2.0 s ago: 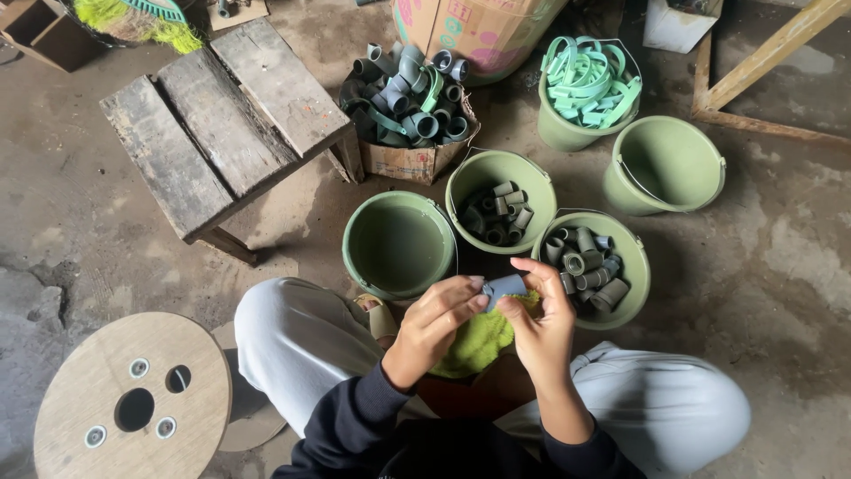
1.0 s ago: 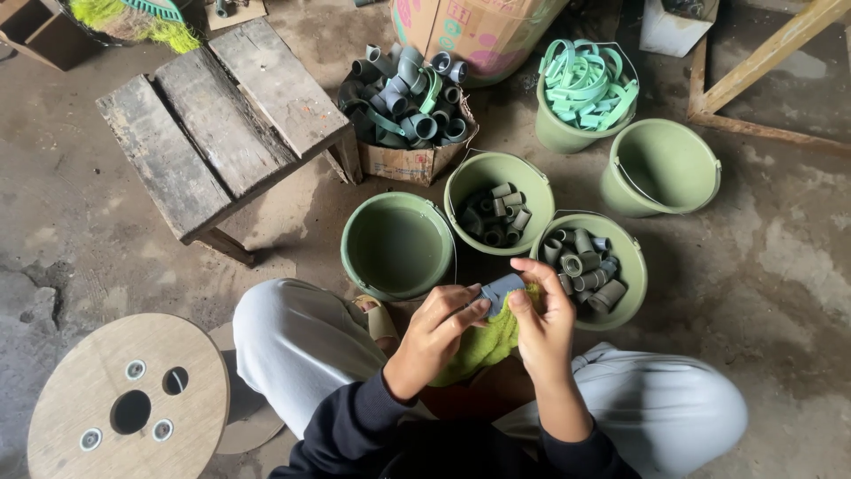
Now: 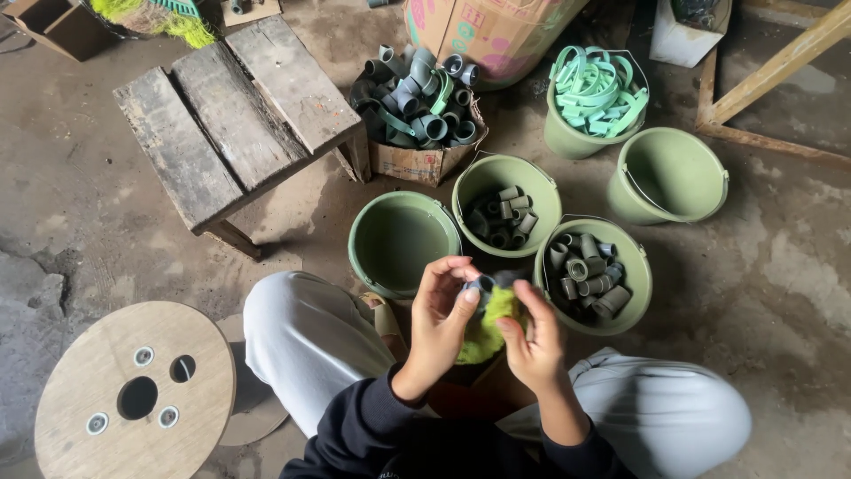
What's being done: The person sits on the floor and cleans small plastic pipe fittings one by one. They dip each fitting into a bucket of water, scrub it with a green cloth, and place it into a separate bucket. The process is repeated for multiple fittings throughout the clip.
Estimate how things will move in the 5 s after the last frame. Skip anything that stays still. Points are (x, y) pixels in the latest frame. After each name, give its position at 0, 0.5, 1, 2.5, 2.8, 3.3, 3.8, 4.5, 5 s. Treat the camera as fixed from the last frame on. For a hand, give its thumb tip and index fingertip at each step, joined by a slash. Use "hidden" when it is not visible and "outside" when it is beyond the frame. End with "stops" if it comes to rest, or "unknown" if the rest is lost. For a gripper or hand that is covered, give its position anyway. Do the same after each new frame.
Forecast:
blue-gray pipe fitting: (480, 287) (467, 293) (475, 289) (493, 290) (484, 291) (489, 290) (485, 287) (534, 249) (553, 247)
green cloth: (488, 327) (480, 317) (480, 319) (485, 328) (486, 322) (486, 326) (494, 319) (554, 300) (558, 294)
left hand: (474, 287)/(464, 257) (448, 281)/(456, 260) (466, 305)/(453, 278) (482, 311)/(470, 287) (469, 303)/(461, 279) (479, 308)/(468, 289) (480, 309)/(469, 286) (520, 258)/(524, 255) (541, 252)/(541, 255)
right hand: (503, 321)/(528, 286) (489, 310)/(520, 306) (497, 307)/(530, 300) (503, 301)/(537, 289) (506, 303)/(532, 292) (507, 300)/(530, 288) (506, 288)/(526, 276) (638, 268)/(638, 261) (596, 259)/(592, 258)

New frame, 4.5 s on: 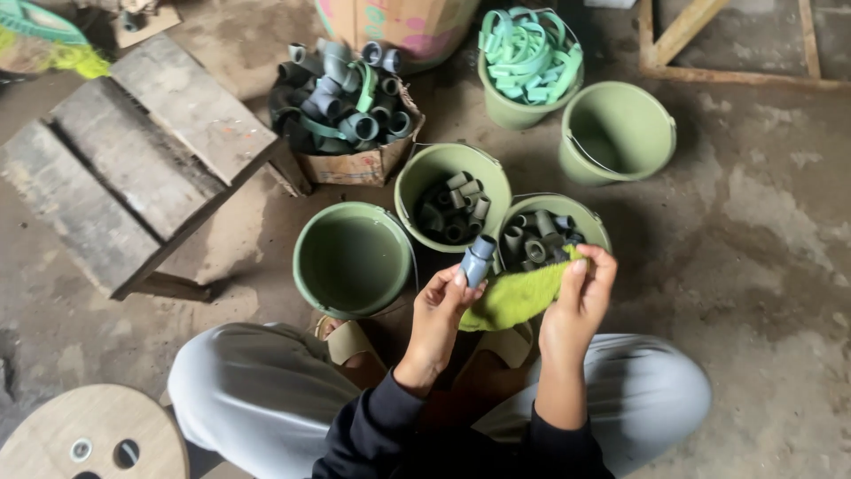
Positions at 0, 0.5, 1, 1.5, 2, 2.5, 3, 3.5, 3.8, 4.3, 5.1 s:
blue-gray pipe fitting: (477, 261) (505, 242) (479, 227) hidden hidden hidden hidden hidden hidden hidden hidden
green cloth: (516, 297) (524, 282) stops
olive-gray pipe fitting: hidden hidden hidden hidden hidden (489, 211) (337, 254) (353, 260) (359, 266) (355, 268) (351, 256)
left hand: (462, 275)/(469, 267) (493, 251)/(495, 252) (463, 230)/(456, 220) (462, 230)/(467, 223) (515, 241)/(512, 232) (474, 213)/(468, 209) (338, 245)/(332, 242) (350, 260)/(349, 262) (339, 256)/(346, 275) (350, 259)/(354, 270) (353, 250)/(351, 257)
right hand: (585, 266)/(585, 257) (550, 248)/(548, 246) (489, 227)/(493, 220) (519, 223)/(515, 209) (530, 256)/(526, 229) (537, 212)/(523, 202) (354, 256)/(362, 252) (355, 261)/(360, 252) (369, 263)/(371, 263) (361, 241)/(357, 241) (352, 249)/(361, 254)

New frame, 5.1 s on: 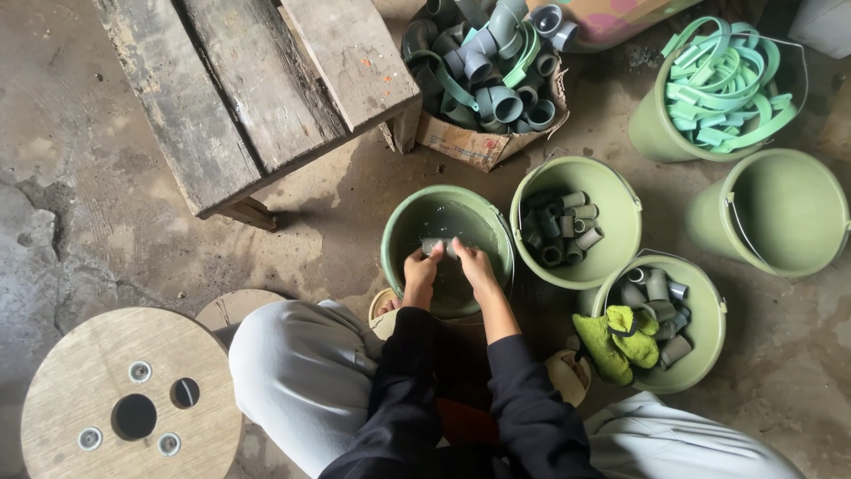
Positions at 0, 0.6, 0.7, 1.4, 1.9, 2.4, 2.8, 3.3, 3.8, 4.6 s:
left hand: (444, 241)/(436, 244) (436, 242)/(433, 241) (439, 241)/(435, 243) (441, 232)/(434, 249) (447, 238)/(435, 245) (442, 239)/(436, 245) (439, 238)/(434, 240) (438, 235)/(436, 243) (441, 235)/(439, 244) (460, 247)/(438, 221)
right hand: (449, 245)/(452, 250) (458, 236)/(459, 247) (456, 244)/(456, 246) (452, 247)/(454, 246) (455, 248)/(460, 247) (454, 247)/(456, 252) (462, 234)/(460, 249) (454, 262)/(452, 253) (449, 253)/(456, 248) (452, 254)/(467, 235)

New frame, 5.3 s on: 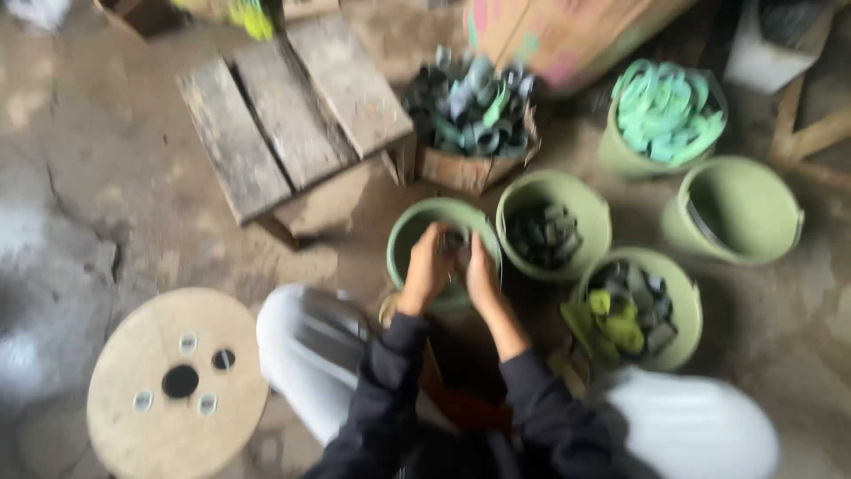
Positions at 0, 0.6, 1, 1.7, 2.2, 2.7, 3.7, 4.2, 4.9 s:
green cloth: (602, 323) (602, 323) (602, 323) (595, 336) (608, 332) (578, 305) (558, 308) (554, 289) (562, 278)
olive-gray pipe fitting: (453, 243) (455, 251) (459, 257) (620, 305) (623, 302) (572, 273) (553, 287) (537, 292) (555, 302)
left hand: (457, 257)/(455, 230) (456, 260)/(447, 234) (463, 268)/(453, 249) (627, 300)/(610, 297) (630, 292)/(616, 296) (570, 263)/(576, 263) (535, 270)/(553, 259) (522, 261)/(544, 267) (492, 287)/(555, 264)
right hand: (449, 271)/(462, 240) (454, 258)/(465, 234) (463, 275)/(471, 251) (611, 331)/(624, 324) (634, 320)/(632, 318) (604, 301)/(604, 296) (561, 319)/(562, 305) (559, 298)/(565, 283) (573, 294)/(570, 274)

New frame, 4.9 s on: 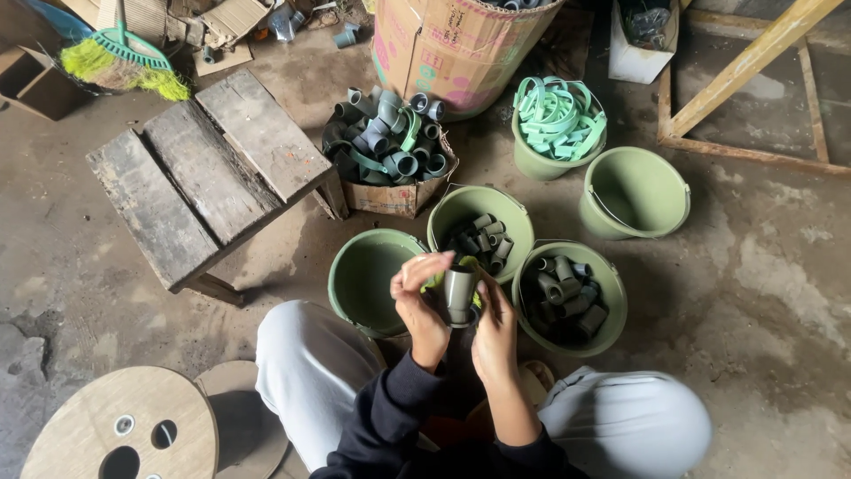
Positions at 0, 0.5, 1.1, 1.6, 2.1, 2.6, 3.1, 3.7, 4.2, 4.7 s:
green cloth: (469, 271) (486, 290) (473, 288) (474, 282) (454, 292) (478, 294) (482, 301) (456, 334) (493, 287) (473, 362)
olive-gray pipe fitting: (459, 294) (459, 297) (449, 294) (470, 302) (444, 271) (449, 281) (453, 289) (471, 288) (461, 287) (480, 290)
left hand: (390, 291)/(450, 259) (383, 284)/(462, 264) (443, 287)/(457, 263) (403, 279)/(478, 268) (397, 255)/(441, 249) (425, 267)/(429, 251) (433, 266)/(443, 238) (454, 268)/(471, 251) (454, 266)/(452, 266) (460, 291)/(470, 263)
right hand: (478, 284)/(474, 266) (484, 293)/(489, 273) (472, 291)/(480, 267) (501, 283)/(486, 269) (449, 313)/(450, 292) (467, 299)/(478, 278) (465, 301)/(474, 284) (470, 292)/(475, 278) (487, 301)/(483, 292) (488, 289)/(486, 293)

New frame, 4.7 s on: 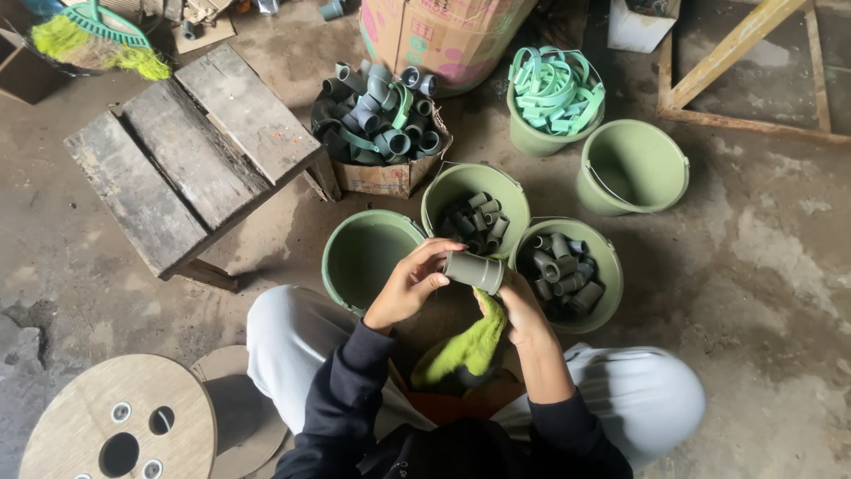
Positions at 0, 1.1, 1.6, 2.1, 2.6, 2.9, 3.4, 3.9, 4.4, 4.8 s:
green cloth: (468, 343) (472, 318) (487, 284) (480, 294) (490, 300) (491, 301) (496, 297) (488, 299) (517, 272) (491, 305)
olive-gray pipe fitting: (473, 271) (470, 269) (458, 257) (457, 283) (470, 272) (478, 278) (480, 271) (467, 282) (473, 280) (469, 293)
left hand: (453, 273)/(463, 244) (454, 265)/(456, 232) (456, 276)/(450, 246) (431, 270)/(459, 257) (426, 267)/(434, 262) (451, 280)/(450, 278) (457, 292)/(452, 271) (464, 302)/(463, 298) (442, 275)/(449, 284) (461, 307)/(457, 307)
right hand: (482, 270)/(480, 274) (475, 278)/(480, 274) (477, 287)/(484, 271) (457, 300)/(476, 276) (471, 286)/(488, 287) (466, 291)/(491, 281) (485, 285)/(498, 283) (489, 281)/(488, 277) (470, 297)/(494, 302) (491, 280)/(482, 276)

